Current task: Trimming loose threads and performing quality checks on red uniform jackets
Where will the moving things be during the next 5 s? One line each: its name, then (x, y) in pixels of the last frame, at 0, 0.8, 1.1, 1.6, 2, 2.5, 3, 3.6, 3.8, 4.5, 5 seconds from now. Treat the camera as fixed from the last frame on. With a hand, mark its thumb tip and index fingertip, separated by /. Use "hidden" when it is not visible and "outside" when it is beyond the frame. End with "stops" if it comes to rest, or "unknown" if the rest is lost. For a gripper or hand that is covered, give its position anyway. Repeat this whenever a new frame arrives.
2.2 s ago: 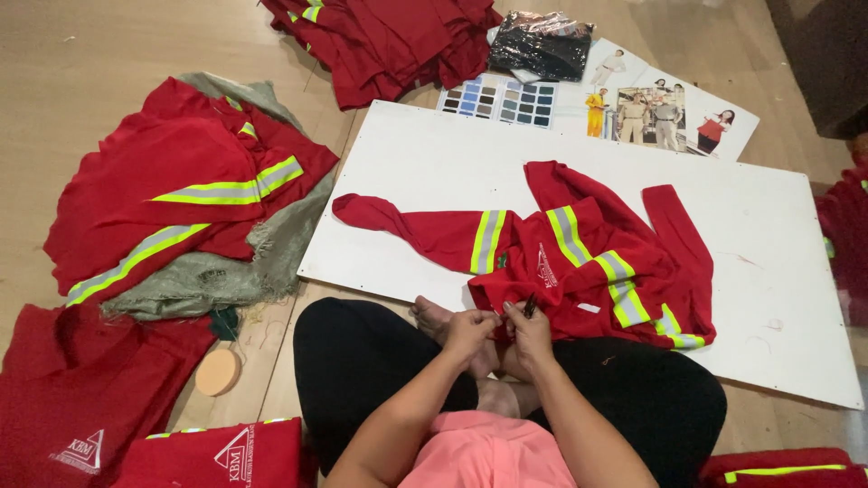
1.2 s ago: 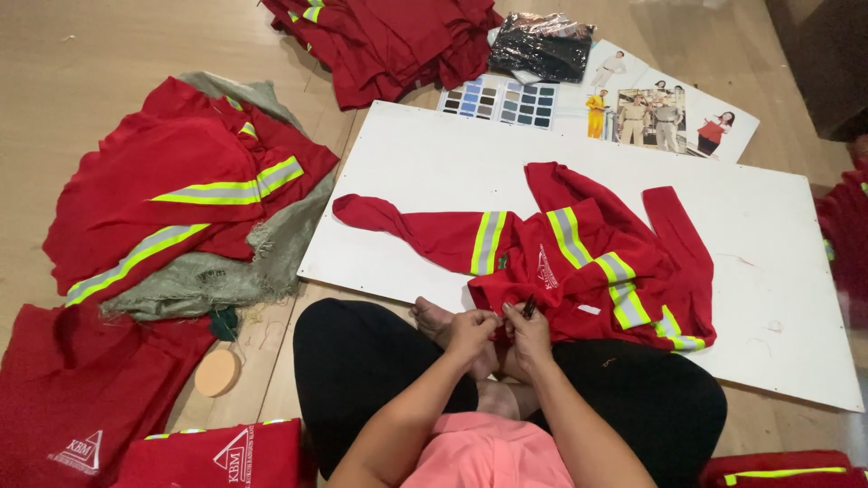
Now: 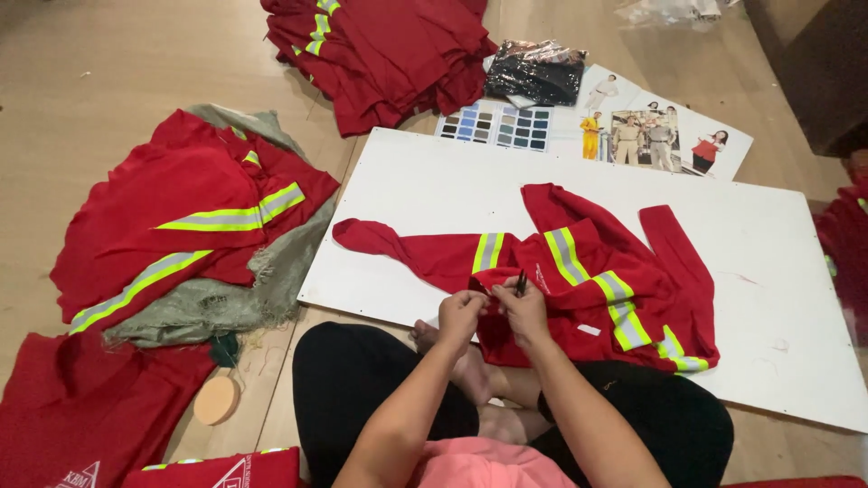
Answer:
small thread snips: (521, 285) (519, 284) (519, 292) (544, 284) (541, 286) (539, 288) (546, 289) (542, 287) (541, 287) (544, 287) (535, 290)
left hand: (482, 302)/(490, 300) (487, 299)/(491, 297) (485, 307)/(490, 305) (483, 323)/(488, 319) (499, 299)/(503, 297) (505, 305)/(509, 300) (494, 321)/(496, 322) (513, 301)/(511, 300) (508, 301)/(511, 304) (506, 299)/(510, 298) (497, 302)/(500, 302)
right hand: (492, 286)/(504, 284) (490, 289)/(501, 291) (490, 295)/(501, 297) (516, 283)/(526, 288) (512, 287)/(521, 292) (509, 289)/(519, 292) (519, 285)/(528, 288) (513, 287)/(524, 290) (513, 288)/(523, 292) (515, 286)/(525, 292) (506, 292)/(516, 294)

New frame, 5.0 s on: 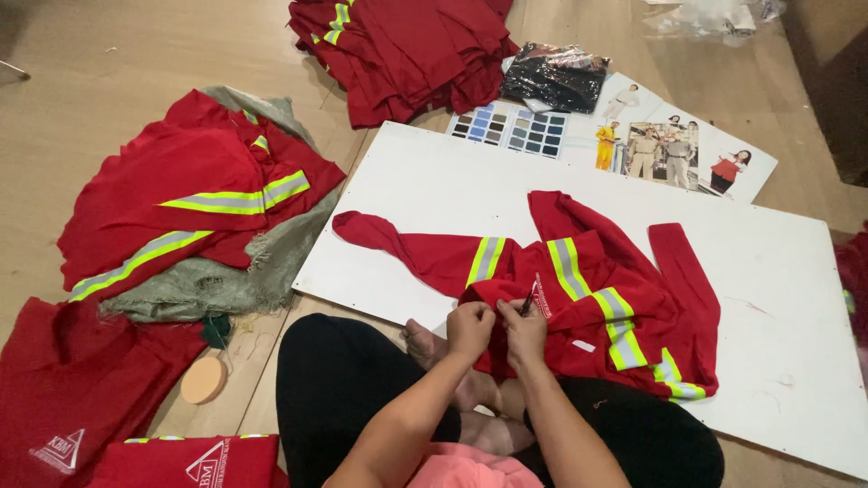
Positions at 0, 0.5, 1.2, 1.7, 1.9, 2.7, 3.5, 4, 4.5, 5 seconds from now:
left hand: (488, 312)/(491, 312) (491, 315)/(496, 314) (492, 308)/(492, 311) (489, 308)/(495, 311) (475, 310)/(480, 309) (493, 307)/(497, 308) (483, 304)/(487, 303) (474, 288)/(477, 290) (489, 302)/(494, 303) (486, 304)/(489, 306)

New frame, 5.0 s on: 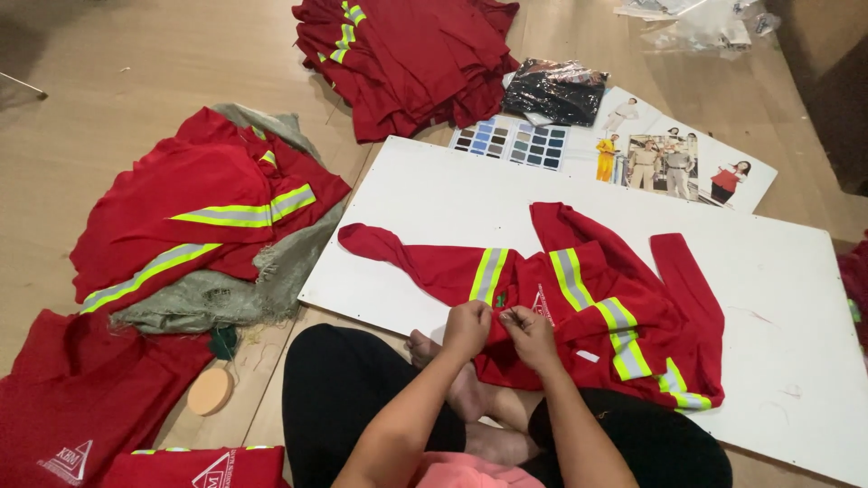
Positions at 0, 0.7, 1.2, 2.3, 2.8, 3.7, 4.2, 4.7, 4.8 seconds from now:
small thread snips: (517, 319) (520, 317) (521, 317) (520, 316) (516, 318) (517, 317) (520, 316) (525, 315) (535, 304)
left hand: (488, 312)/(491, 313) (479, 302)/(483, 306) (486, 305)/(491, 308) (488, 309)/(492, 311) (470, 298)/(476, 303) (493, 310)/(495, 311) (486, 304)/(488, 307) (441, 284)/(440, 284) (397, 281)/(397, 277)
right hand: (504, 320)/(499, 317) (506, 316)/(502, 315) (507, 318)/(502, 317) (506, 317)/(502, 317) (501, 319)/(498, 318) (503, 318)/(500, 318) (505, 319)/(501, 317) (511, 313)/(507, 312) (522, 303)/(519, 305)

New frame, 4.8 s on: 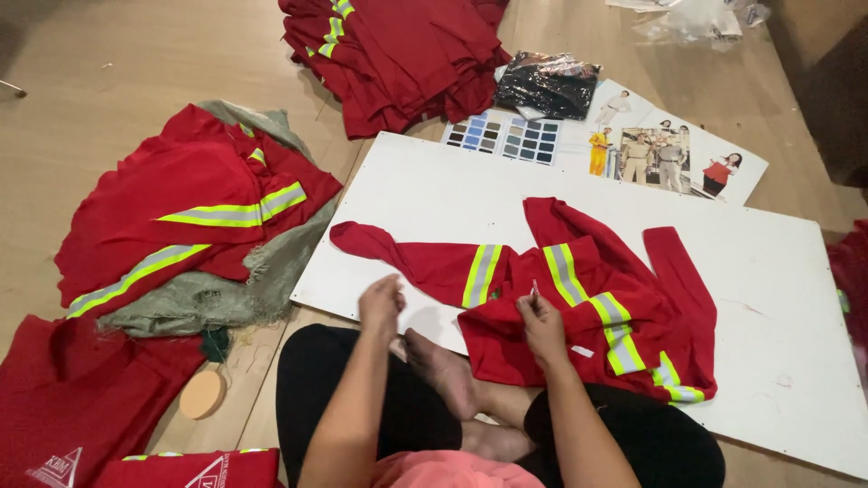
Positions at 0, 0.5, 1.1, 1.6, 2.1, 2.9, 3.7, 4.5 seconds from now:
red uniform jacket with reflective stripes: (574, 298) (588, 302) (572, 302) (573, 299) (601, 290) (604, 288) (600, 284) (597, 284)
small thread snips: (533, 302) (528, 330) (523, 342) (534, 306) (596, 309) (509, 292) (522, 292) (502, 260)
left hand: (394, 280)/(394, 276) (438, 319)/(435, 311) (349, 286)/(335, 278) (230, 332)/(240, 333) (314, 281)/(306, 278) (376, 254)/(383, 239) (369, 268)/(365, 270) (375, 264)/(375, 260)
right hand: (520, 302)/(517, 303) (510, 333)/(507, 326) (505, 348)/(505, 344) (496, 336)/(521, 299) (612, 313)/(600, 302) (517, 300)/(515, 292) (523, 299)/(522, 288) (514, 274)/(498, 259)

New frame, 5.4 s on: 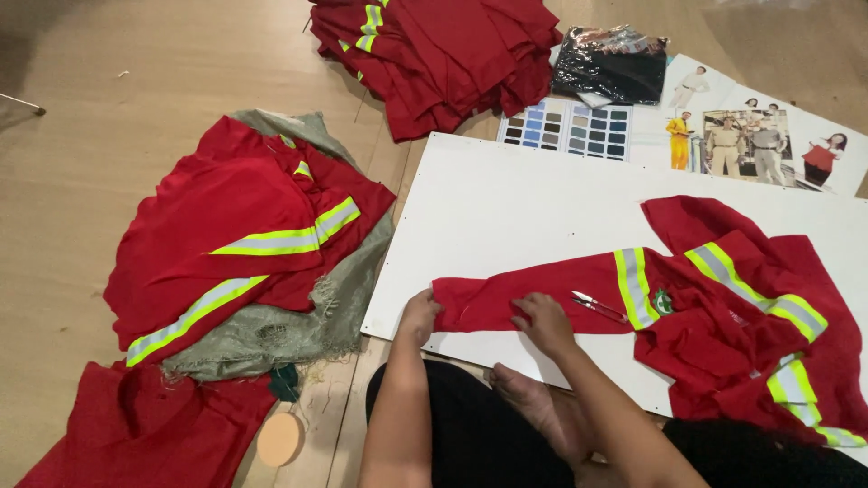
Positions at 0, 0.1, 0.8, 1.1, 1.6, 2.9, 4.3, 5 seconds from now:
left hand: (443, 308)/(439, 288) (439, 314)/(433, 283) (445, 313)/(434, 270) (444, 315)/(437, 270) (441, 314)/(441, 272) (462, 298)/(456, 283) (339, 340)/(333, 345) (502, 296)/(493, 282)
right hand: (514, 320)/(513, 303) (513, 315)/(513, 307) (465, 323)/(465, 323) (472, 285)/(472, 282) (499, 255)/(503, 252) (486, 258)/(487, 262) (595, 295)/(589, 291) (615, 337)/(619, 326)

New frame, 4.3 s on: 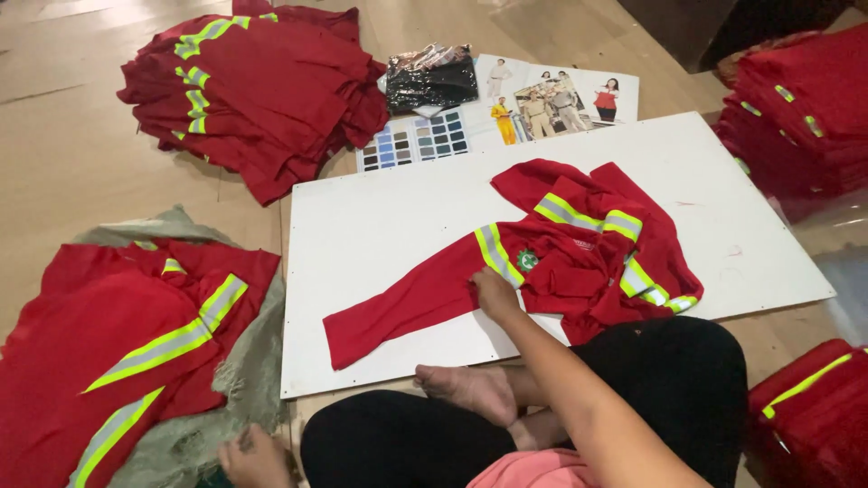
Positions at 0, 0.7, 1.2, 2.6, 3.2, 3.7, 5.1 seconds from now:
red uniform jacket with reflective stripes: (559, 258) (567, 261) (543, 280) (517, 302) stops
small thread snips: (475, 286) (501, 295) (480, 250) (477, 314) (502, 321) (486, 334) (482, 339)
left hand: (252, 429)/(248, 436) (394, 320)/(384, 310) (448, 329)/(443, 315) (448, 350)/(459, 339) (456, 347)/(454, 341) (462, 350)/(456, 338) (463, 351)/(462, 345)
right hand: (478, 286)/(473, 284) (509, 316)/(509, 304) (480, 257)/(486, 256) (473, 319)/(469, 310) (482, 322)/(485, 312) (469, 341)/(465, 324) (469, 350)/(467, 339)

